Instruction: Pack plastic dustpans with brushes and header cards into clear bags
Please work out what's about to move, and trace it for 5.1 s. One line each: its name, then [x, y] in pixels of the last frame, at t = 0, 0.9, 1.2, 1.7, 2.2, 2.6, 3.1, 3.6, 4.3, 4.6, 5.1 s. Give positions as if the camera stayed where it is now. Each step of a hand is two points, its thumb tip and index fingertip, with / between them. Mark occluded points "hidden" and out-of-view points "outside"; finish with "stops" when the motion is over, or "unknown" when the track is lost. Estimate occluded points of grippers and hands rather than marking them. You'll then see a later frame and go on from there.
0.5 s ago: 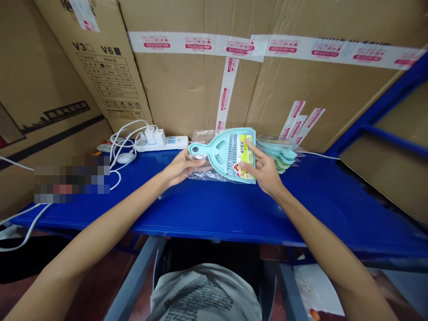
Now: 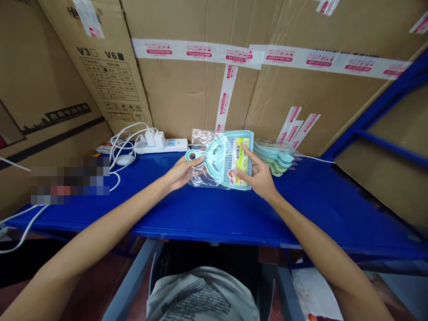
bagged light blue dustpan and brush set: [225, 160] [228, 164] [227, 160] [226, 161] [227, 162] [224, 160] [226, 164] [225, 160] [264, 150] [276, 147] [271, 147]
stack of bagged green dustpans: [278, 167] [278, 167] [278, 167] [278, 167] [278, 167] [278, 167] [278, 167] [278, 167] [278, 167] [278, 167] [264, 163]
left hand: [204, 156]/[205, 155] [203, 152]/[211, 160] [200, 148]/[209, 159] [197, 147]/[208, 154] [198, 146]/[210, 152] [193, 143]/[207, 149] [196, 145]/[209, 152] [195, 145]/[209, 152] [204, 153]/[219, 161] [209, 158]/[221, 168] [211, 161]/[221, 173]
right hand: [234, 171]/[241, 141] [249, 151]/[237, 151] [252, 153]/[250, 148] [248, 156]/[250, 146] [240, 168]/[233, 157] [249, 152]/[240, 146] [247, 155]/[233, 159] [239, 161]/[255, 141] unknown

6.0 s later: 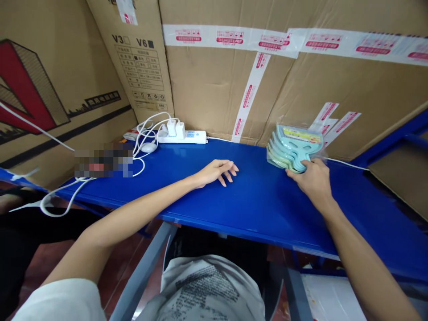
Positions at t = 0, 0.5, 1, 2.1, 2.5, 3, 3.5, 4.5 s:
bagged light blue dustpan and brush set: [298, 144] [300, 147] [289, 141] [282, 143] [281, 145] [281, 143] [287, 140] hidden
stack of light blue dustpans with brushes: [293, 151] [294, 153] [284, 148] [278, 150] [278, 150] [279, 147] [286, 144] [262, 155]
stack of bagged green dustpans: [284, 161] [285, 163] [276, 159] stops
left hand: [236, 162]/[238, 172] [239, 163]/[238, 174] [240, 165]/[238, 176] [239, 164]/[236, 174] [237, 164]/[235, 174] [236, 164]/[235, 174] [237, 165]/[235, 174] [229, 161]/[229, 152]
right hand: [287, 169]/[296, 166] [288, 176]/[292, 177] [278, 172]/[288, 176] [282, 170]/[292, 146] [280, 165]/[294, 146] [285, 158]/[295, 145] [289, 151]/[303, 138] [300, 151]/[308, 153]

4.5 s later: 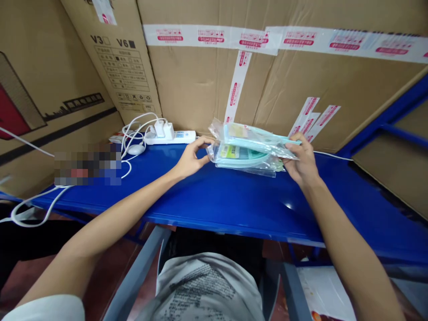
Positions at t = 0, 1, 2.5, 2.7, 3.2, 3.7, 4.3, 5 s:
stack of light blue dustpans with brushes: [249, 150] [249, 147] [249, 159] [250, 159] [251, 166] [249, 168] [254, 165] [243, 155]
bunch of yellow printed header cards: [232, 145] [231, 144] [230, 159] [224, 160] [234, 164] [233, 167] [226, 166] [188, 129]
bunch of clear plastic bags: [245, 152] [245, 145] [247, 159] [249, 159] [254, 170] [253, 172] [256, 167] [238, 155]
left hand: [216, 157]/[216, 148] [214, 159]/[224, 150] [219, 164]/[215, 168] [216, 161]/[217, 166] [221, 172]/[217, 181] [219, 176]/[215, 181] [219, 165]/[218, 174] [196, 135]/[180, 119]
right hand: [283, 142]/[292, 145] [287, 140]/[292, 148] [285, 143]/[289, 146] [287, 144]/[291, 146] [285, 152]/[292, 150] [278, 154]/[287, 152] [286, 148]/[291, 148] [275, 147]/[282, 148]

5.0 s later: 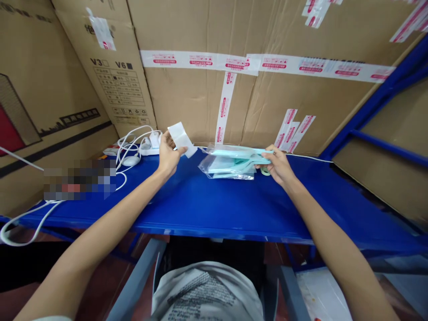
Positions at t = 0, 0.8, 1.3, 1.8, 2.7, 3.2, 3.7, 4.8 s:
stack of light blue dustpans with brushes: [234, 162] [226, 161] stops
stack of bagged green dustpans: [265, 168] [265, 168] [265, 168] [265, 168] [265, 168] [265, 168] [265, 168] [257, 160]
bunch of yellow printed header cards: [182, 140] [220, 204] [215, 203] [209, 200] [219, 184] [219, 180] [219, 180] [178, 161]
bunch of clear plastic bags: [229, 162] [219, 160] stops
left hand: [190, 146]/[174, 131] [215, 206]/[233, 183] [209, 201]/[212, 193] [203, 204]/[206, 194] [211, 182]/[211, 181] [209, 176]/[214, 176] [212, 176]/[217, 173] [169, 160]/[174, 159]
right hand: [261, 154]/[268, 154] [238, 167]/[244, 155] [227, 181]/[225, 177] [221, 212]/[215, 194] [233, 182]/[223, 177] [232, 183]/[228, 176] [229, 184]/[229, 183] [262, 156]/[263, 155]

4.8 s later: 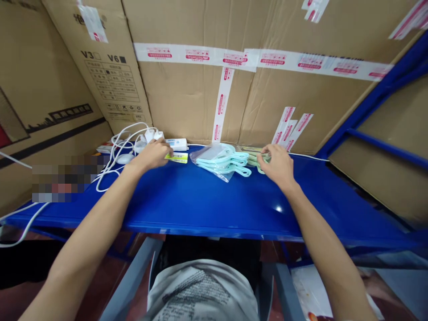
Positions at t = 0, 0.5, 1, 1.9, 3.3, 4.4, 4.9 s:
stack of light blue dustpans with brushes: [221, 160] [221, 160] [221, 160] [222, 159] [214, 155] [216, 149] [230, 167]
stack of bagged green dustpans: [254, 157] [257, 157] [261, 157] [267, 156] stops
bunch of yellow printed header cards: [174, 158] [163, 156] [161, 157] [160, 153] stops
bunch of clear plastic bags: [214, 160] [214, 160] [214, 160] [214, 155] [212, 149] [227, 119] [279, 104]
left hand: [164, 157]/[170, 156] [156, 159]/[161, 157] [164, 154]/[169, 152] [214, 174]/[222, 172] [197, 165]/[201, 167] [211, 136]/[202, 93] [226, 181]/[235, 162]
right hand: [259, 153]/[260, 153] [256, 167]/[261, 168] [263, 168]/[273, 163] [241, 166]/[239, 159] [236, 158]/[232, 159] [253, 114]/[254, 119] [313, 80]/[318, 85]

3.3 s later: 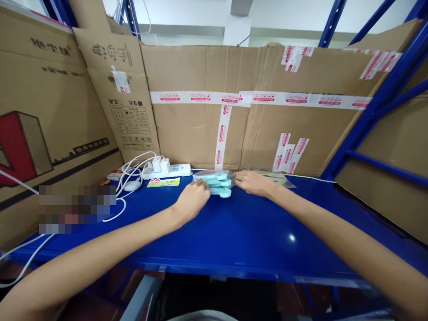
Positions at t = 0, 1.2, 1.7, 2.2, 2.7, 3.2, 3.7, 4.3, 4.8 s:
stack of light blue dustpans with brushes: [215, 183] [216, 180] [231, 194] stops
bunch of clear plastic bags: [213, 179] [224, 156] [268, 140] [207, 163] [195, 175] [189, 192] [195, 178] [192, 181] [186, 197]
left hand: [199, 191]/[204, 193] [213, 164]/[203, 128] [229, 207]/[237, 187] [182, 155]/[197, 163] [181, 176]/[181, 167] [173, 198]/[175, 200] unknown
right hand: [237, 183]/[235, 184] [250, 144]/[251, 148] [297, 118]/[302, 121] [238, 156]/[240, 145] [223, 167]/[223, 159] [215, 165]/[209, 170] [203, 182]/[205, 179] [207, 176]/[211, 176] [201, 184]/[207, 168]

